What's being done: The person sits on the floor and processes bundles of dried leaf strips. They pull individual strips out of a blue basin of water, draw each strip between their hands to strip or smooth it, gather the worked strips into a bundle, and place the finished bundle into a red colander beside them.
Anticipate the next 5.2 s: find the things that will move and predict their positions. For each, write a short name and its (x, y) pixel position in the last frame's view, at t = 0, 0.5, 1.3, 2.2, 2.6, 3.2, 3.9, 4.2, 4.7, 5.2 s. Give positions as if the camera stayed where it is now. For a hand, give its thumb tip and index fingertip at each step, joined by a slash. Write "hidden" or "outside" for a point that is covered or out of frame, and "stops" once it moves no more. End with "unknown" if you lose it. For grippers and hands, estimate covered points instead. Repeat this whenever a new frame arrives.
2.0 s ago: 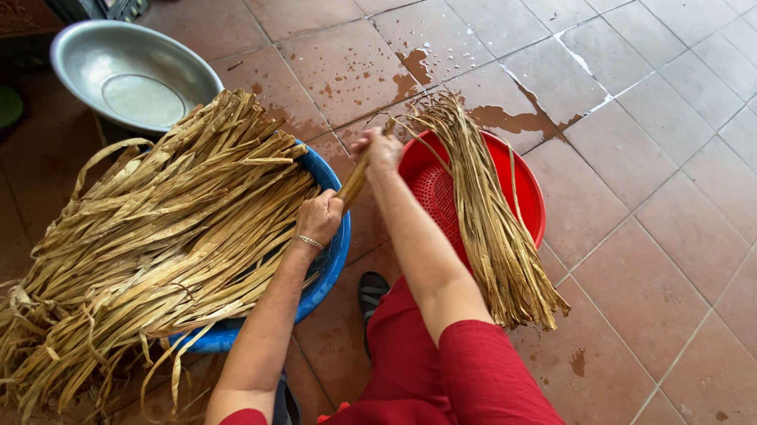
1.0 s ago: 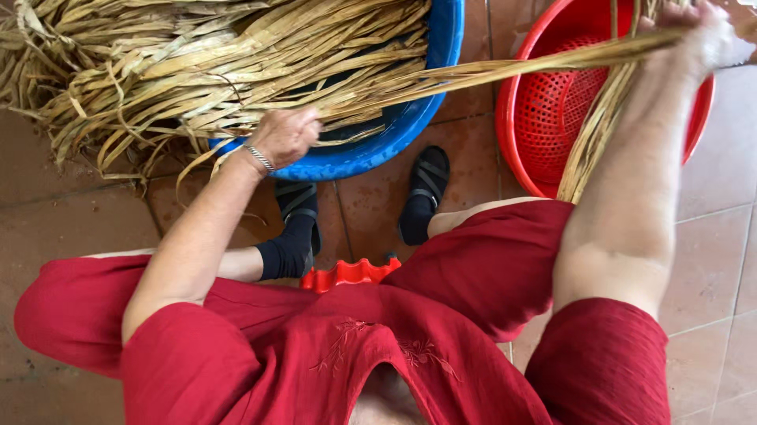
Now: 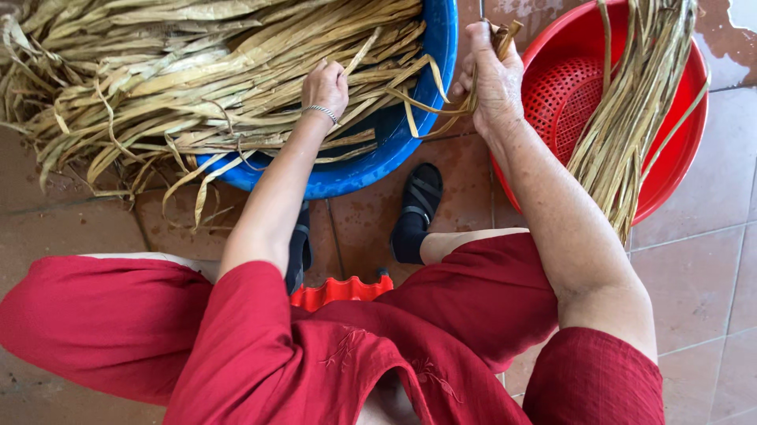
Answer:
bundle of dried leaf strips: (464, 106) (441, 67) (467, 72) (460, 69) (502, 44) (509, 88) (491, 106) (492, 70) (430, 111) (444, 111)
left hand: (347, 68)/(346, 69) (403, 96)/(411, 90) (451, 44)/(458, 55) (457, 5)/(463, 23) (482, 47)/(481, 65) (403, 138)/(402, 141) (314, 143)/(314, 147) (317, 135)/(316, 114) (295, 74)/(296, 66) (328, 55)/(327, 54)
right hand: (479, 31)/(472, 39) (461, 22)/(456, 25) outside outside outside (696, 5)/(682, 20) outside/(741, 44) outside (449, 39)/(446, 36) (461, 29)/(448, 39)

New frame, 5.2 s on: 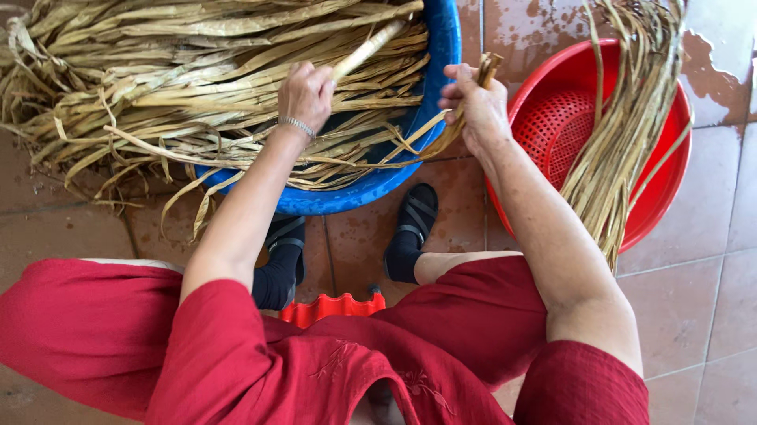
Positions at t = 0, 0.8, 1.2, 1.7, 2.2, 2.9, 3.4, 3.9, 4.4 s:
bundle of dried leaf strips: (442, 139) (446, 124) (481, 93) (517, 120) (491, 136) (448, 112) (452, 129) (442, 122) (487, 65)
left hand: (333, 79)/(332, 77) (425, 94)/(431, 85) (477, 79)/(474, 85) (415, 170)/(408, 172) (298, 154)/(292, 156) (342, 85)/(344, 57) (371, 122)/(385, 114) (421, 92)/(430, 90) (478, 71)/(475, 75)
right hand: (463, 64)/(450, 72) (444, 78)/(433, 66) (515, 32)/(490, 44) (697, 61)/(684, 54) (746, 106)/(718, 94) (502, 52)/(481, 50) (471, 62)/(460, 55) (440, 78)/(431, 70) (520, 14)/(504, 24)

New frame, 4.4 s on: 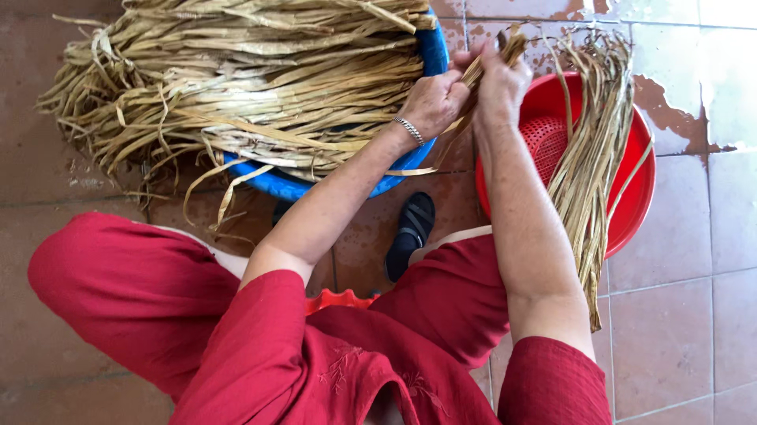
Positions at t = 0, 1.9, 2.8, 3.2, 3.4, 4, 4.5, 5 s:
bundle of dried leaf strips: (471, 76) (478, 123) (435, 130) (433, 119) (436, 100) (455, 93) (446, 98) (434, 95)
left hand: (464, 80)/(462, 85) (298, 164)/(289, 163) (315, 86)/(314, 91) (320, 67)/(314, 64) (333, 82)/(329, 79) (378, 102)/(378, 92) (428, 61)/(432, 54) (415, 50)/(419, 64)
right hand: (494, 37)/(482, 44) (660, 69)/(651, 73) (451, 70)/(447, 73) (446, 63)/(434, 68) (473, 41)/(463, 36) (490, 28)/(489, 23) (456, 42)/(460, 31) (443, 49)/(441, 52)

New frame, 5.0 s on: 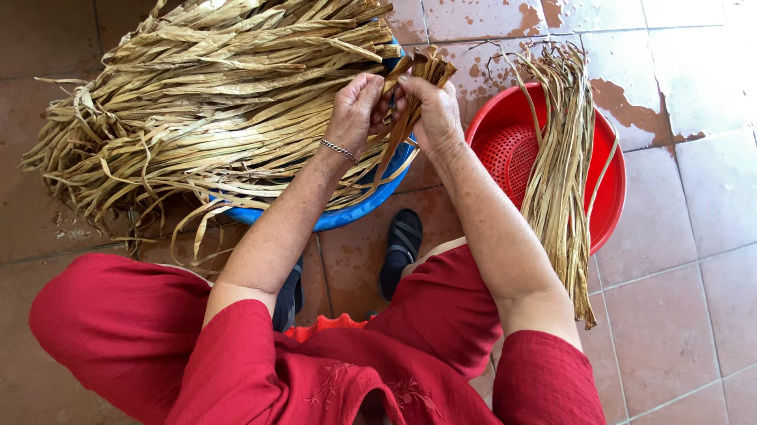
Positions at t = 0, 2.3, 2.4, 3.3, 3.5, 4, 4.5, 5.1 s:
bundle of dried leaf strips: (402, 118) (450, 141) (453, 141) (451, 135) (454, 123) (459, 132) (427, 135) (420, 116)
left hand: (379, 79)/(385, 91) (356, 182)/(350, 196) (346, 182)/(341, 195) (306, 129)/(310, 124) (312, 127)/(314, 119) (321, 128)/(318, 123) (309, 92)/(311, 98) (398, 92)/(399, 88)

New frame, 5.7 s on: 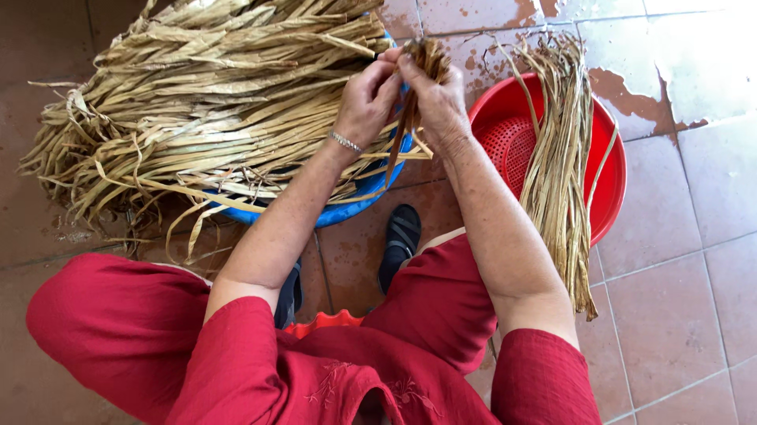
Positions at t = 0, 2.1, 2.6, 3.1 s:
bundle of dried leaf strips: (408, 109) (502, 112) (464, 94) (359, 99)
left hand: (399, 75)/(403, 82) (412, 181)/(397, 81) (393, 136)/(390, 125) (244, 114)/(224, 108)
right hand: (403, 59)/(392, 56) (666, 62)/(658, 61) unknown

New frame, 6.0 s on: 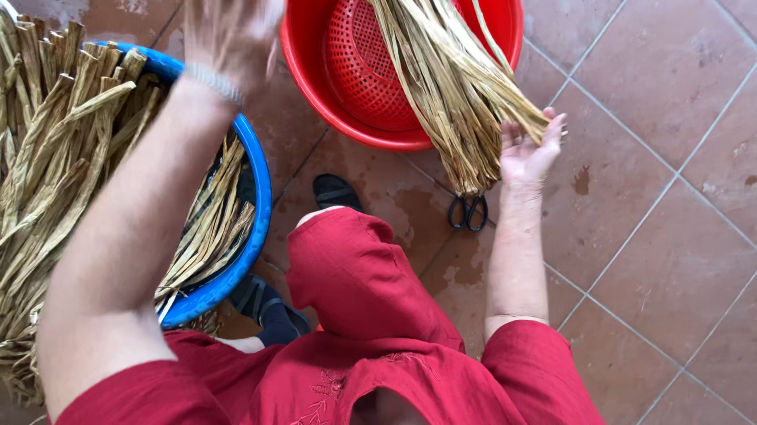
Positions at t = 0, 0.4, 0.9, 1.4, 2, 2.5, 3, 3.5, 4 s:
bundle of dried leaf strips: (455, 57) (506, 136) (318, 18) stops
single dried leaf strip: hidden hidden hidden hidden (174, 160) (186, 132) (141, 122) (156, 71) (224, 89)
right hand: (571, 117)/(552, 111) (538, 157)/(529, 153) (512, 157)/(528, 153) (519, 48)/(513, 45) (196, 98)/(205, 101) (147, 59)/(155, 58) (100, 94)/(101, 104) (134, 29)/(128, 39) unknown

